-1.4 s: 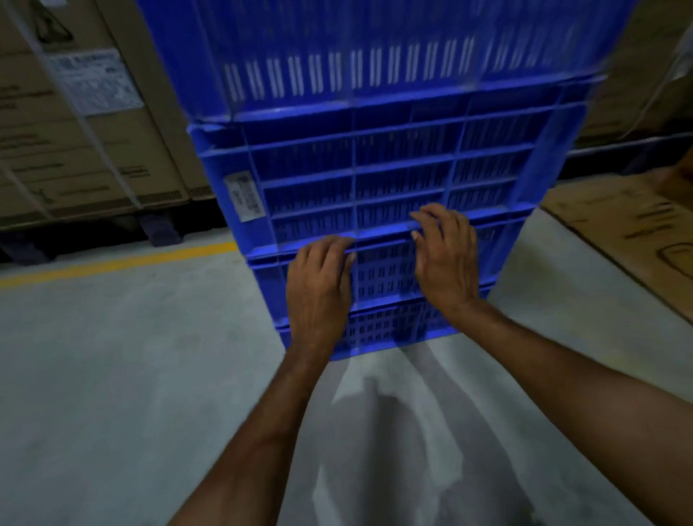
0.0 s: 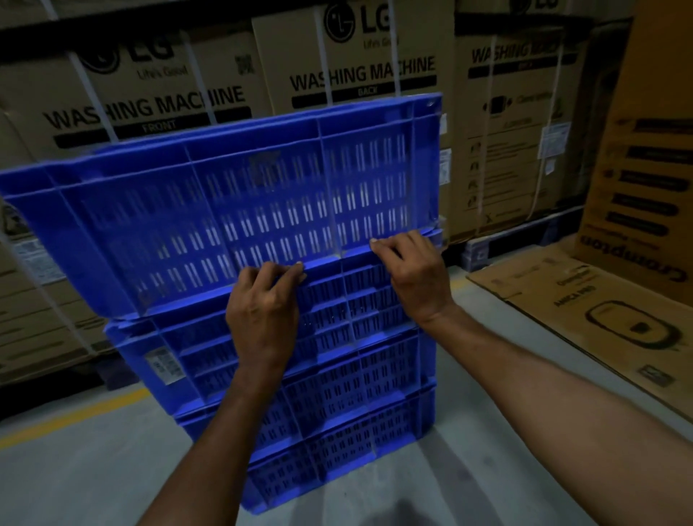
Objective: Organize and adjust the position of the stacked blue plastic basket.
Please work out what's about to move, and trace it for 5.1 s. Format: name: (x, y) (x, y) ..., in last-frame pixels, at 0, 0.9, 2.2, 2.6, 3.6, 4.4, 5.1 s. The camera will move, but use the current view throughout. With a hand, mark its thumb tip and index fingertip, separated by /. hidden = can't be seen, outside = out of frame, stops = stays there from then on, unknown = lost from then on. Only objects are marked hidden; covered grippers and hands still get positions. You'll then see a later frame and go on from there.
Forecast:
blue plastic crate with notched end: (254, 201) (279, 201) stops
left hand: (289, 273)/(287, 265) (345, 340)/(342, 308) (322, 369)/(332, 346) (319, 431)/(325, 456) (336, 427)/(332, 431) (331, 429)/(331, 430) (293, 368)/(298, 376)
right hand: (389, 245)/(383, 237) (429, 332)/(432, 339) (393, 333)/(389, 344) (386, 402)/(386, 424) (400, 392)/(394, 400) (397, 380)/(389, 393) (365, 340)/(356, 352)

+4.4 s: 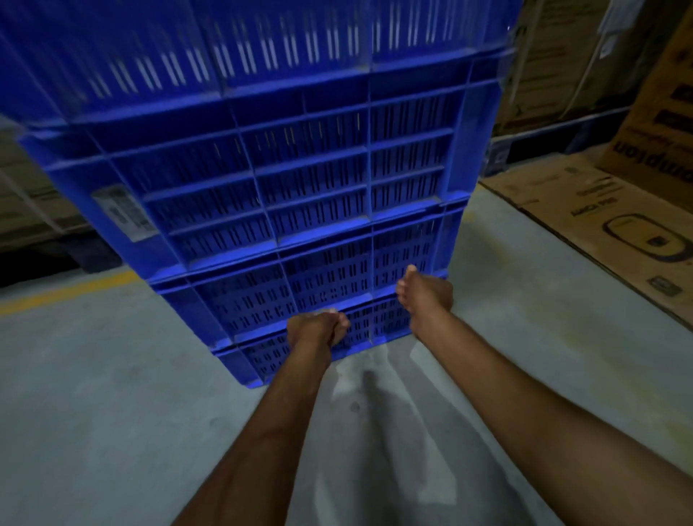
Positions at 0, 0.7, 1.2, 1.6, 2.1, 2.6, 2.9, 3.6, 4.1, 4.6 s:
blue plastic crate with notched end: (271, 43) (271, 43) (271, 43) outside outside outside outside outside outside outside
left hand: (332, 312)/(333, 313) (294, 238)/(300, 247) (259, 135)/(242, 112) (232, 107)/(231, 84) outside outside outside outside outside outside
right hand: (411, 266)/(401, 278) (382, 213)/(371, 226) (376, 150)/(388, 112) (361, 76)/(364, 80) outside outside (186, 87)/(165, 58) outside outside outside

